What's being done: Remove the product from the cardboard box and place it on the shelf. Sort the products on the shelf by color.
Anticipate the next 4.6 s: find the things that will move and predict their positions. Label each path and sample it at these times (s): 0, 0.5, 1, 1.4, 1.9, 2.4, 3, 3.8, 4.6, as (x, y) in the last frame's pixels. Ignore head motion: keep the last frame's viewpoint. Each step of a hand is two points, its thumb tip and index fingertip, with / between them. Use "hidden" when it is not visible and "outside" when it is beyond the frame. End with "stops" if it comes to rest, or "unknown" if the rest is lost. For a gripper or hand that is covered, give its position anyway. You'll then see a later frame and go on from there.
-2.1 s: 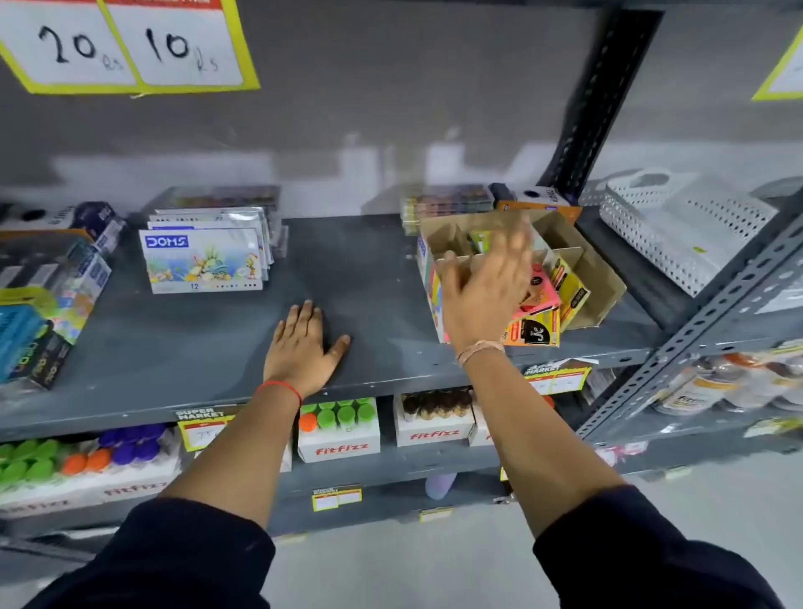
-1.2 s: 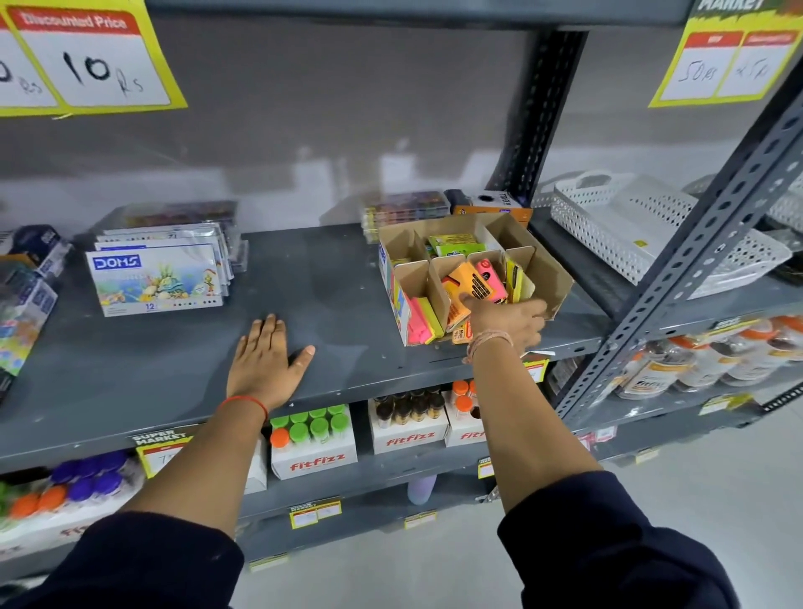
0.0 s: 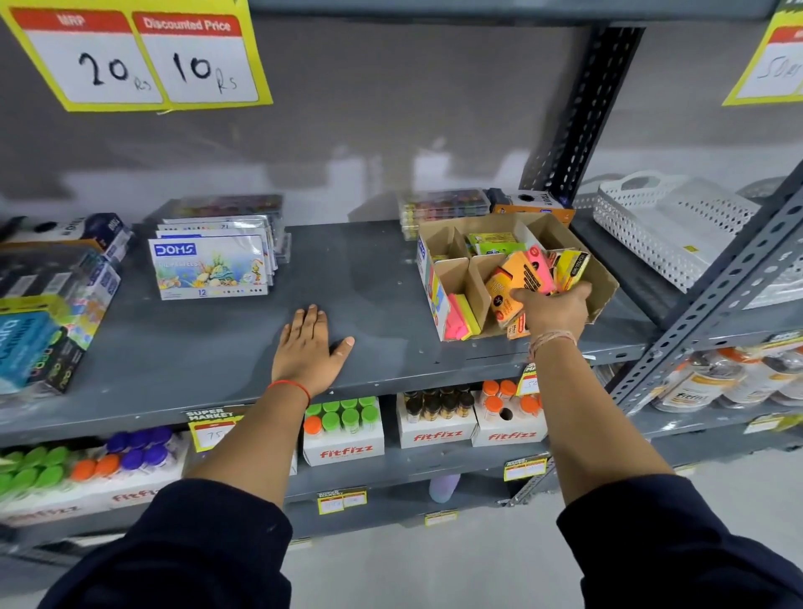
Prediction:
orange sticky note pack: (508, 284) (362, 259) (366, 303) (365, 303) (367, 306) (358, 287) (342, 283) (295, 299) (281, 294)
pink sticky note pack: (538, 269) (394, 238) (390, 290) (382, 289) (360, 300) (360, 300) (360, 300) (360, 300) (282, 320)
orange JK sticky note pack: (517, 324) (387, 306) (379, 344) (378, 342) (373, 332) stops
yellow sticky note pack: (570, 267) (422, 236) (416, 297) hidden hidden hidden hidden hidden hidden
left hand: (346, 335)/(319, 306) (302, 330)/(288, 307) (287, 333)/(273, 308) (287, 333)/(273, 308) (280, 332)/(268, 308) (281, 334)/(267, 309) (280, 331)/(268, 306) (268, 334)/(260, 307) (248, 340)/(241, 314)
right hand: (514, 287)/(560, 288) (364, 263)/(391, 259) (373, 300)/(402, 314) (382, 287)/(416, 299) (388, 332)/(359, 289) (361, 272)/(359, 269) (350, 272)/(357, 278) (295, 297)/(301, 273) (296, 350)/(289, 304)

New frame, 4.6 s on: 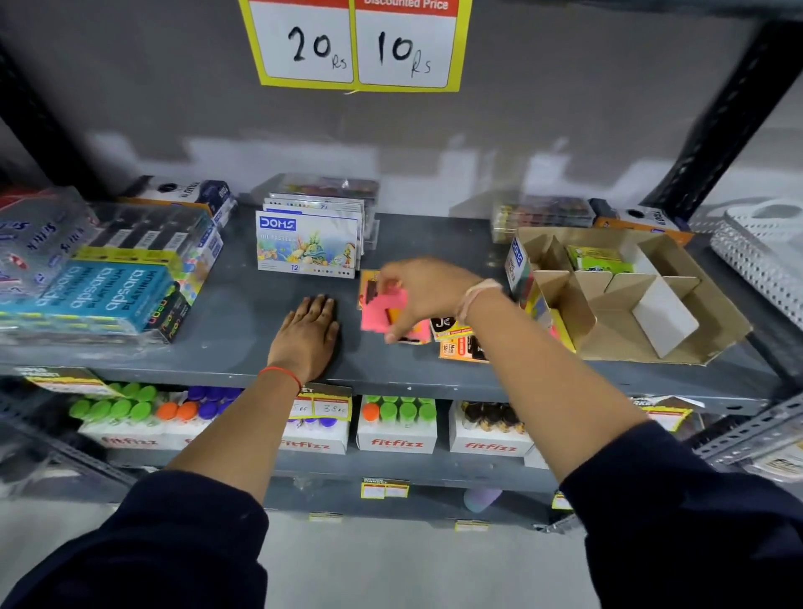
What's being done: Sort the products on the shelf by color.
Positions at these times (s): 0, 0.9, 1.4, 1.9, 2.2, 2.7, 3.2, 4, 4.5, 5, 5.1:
pink sticky note pack: (386, 311) (382, 340) (382, 340) (382, 340) (382, 340) (382, 340) (382, 340) (382, 340) hidden hidden hidden
yellow sticky note pack: (443, 325) (444, 286) (435, 254) (440, 276) (444, 269) stops
orange JK sticky note pack: (463, 347) (463, 347) (463, 347) (463, 347) (463, 347) (442, 297) (384, 286) stops
pink sticky note pack: hidden (444, 308) (444, 308) (444, 308) (444, 308) (444, 308) (444, 308) (429, 311) (384, 340) stops
yellow sticky note pack: hidden (499, 307) (499, 307) (499, 307) (499, 307) (499, 307) (499, 307) (499, 307) (499, 307) (461, 334) (461, 333)
right hand: (386, 341)/(382, 293) (446, 309)/(434, 269) (425, 254)/(426, 253) (441, 300)/(432, 281) (450, 293)/(448, 256) (437, 329)/(428, 279) (375, 306)/(371, 265) (423, 346)/(415, 292) (396, 332)/(404, 281) (458, 352)/(438, 325) (455, 351)/(435, 321)

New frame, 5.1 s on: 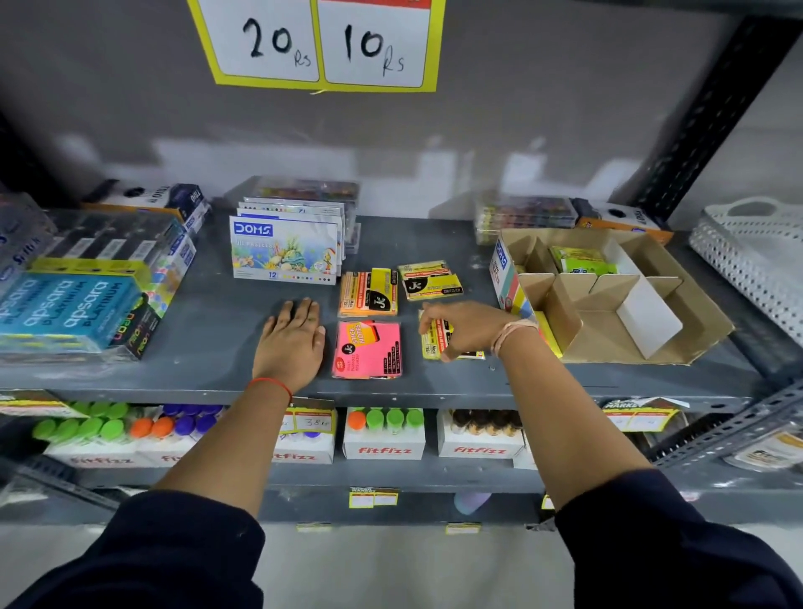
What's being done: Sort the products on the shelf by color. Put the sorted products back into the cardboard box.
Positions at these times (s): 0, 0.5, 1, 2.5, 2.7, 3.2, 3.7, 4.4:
yellow sticky note pack: (430, 280) (424, 276) (440, 280) (609, 276) (610, 310) (595, 333) stops
pink sticky note pack: (368, 349) (368, 349) (368, 349) (368, 349) (368, 349) (368, 349) (365, 351) (413, 341)
left hand: (318, 325)/(313, 298) (317, 324)/(313, 297) (316, 325)/(313, 298) (324, 335)/(320, 309) (322, 335)/(318, 310) (320, 336)/(315, 311) (319, 334)/(318, 308) (369, 334)/(357, 302)
right hand: (441, 358)/(420, 328) (432, 304)/(417, 259) (439, 308)/(430, 257) (576, 284)/(609, 275) (584, 313)/(621, 299) (614, 298)/(613, 308) (368, 387)/(363, 315) (417, 371)/(415, 313)

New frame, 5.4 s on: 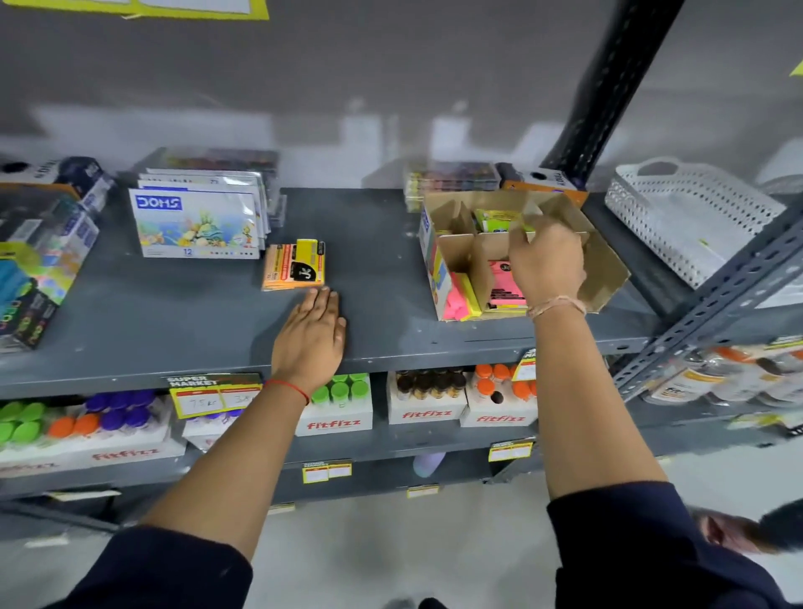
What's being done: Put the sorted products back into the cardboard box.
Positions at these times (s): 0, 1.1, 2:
orange JK sticky note pack: (294, 265) (315, 257) (515, 274)
left hand: (338, 314)/(331, 285) (322, 319)/(315, 290) (353, 318)/(341, 287)
right hand: (522, 221)/(529, 226) (328, 285)/(326, 248) (488, 294)/(522, 281)

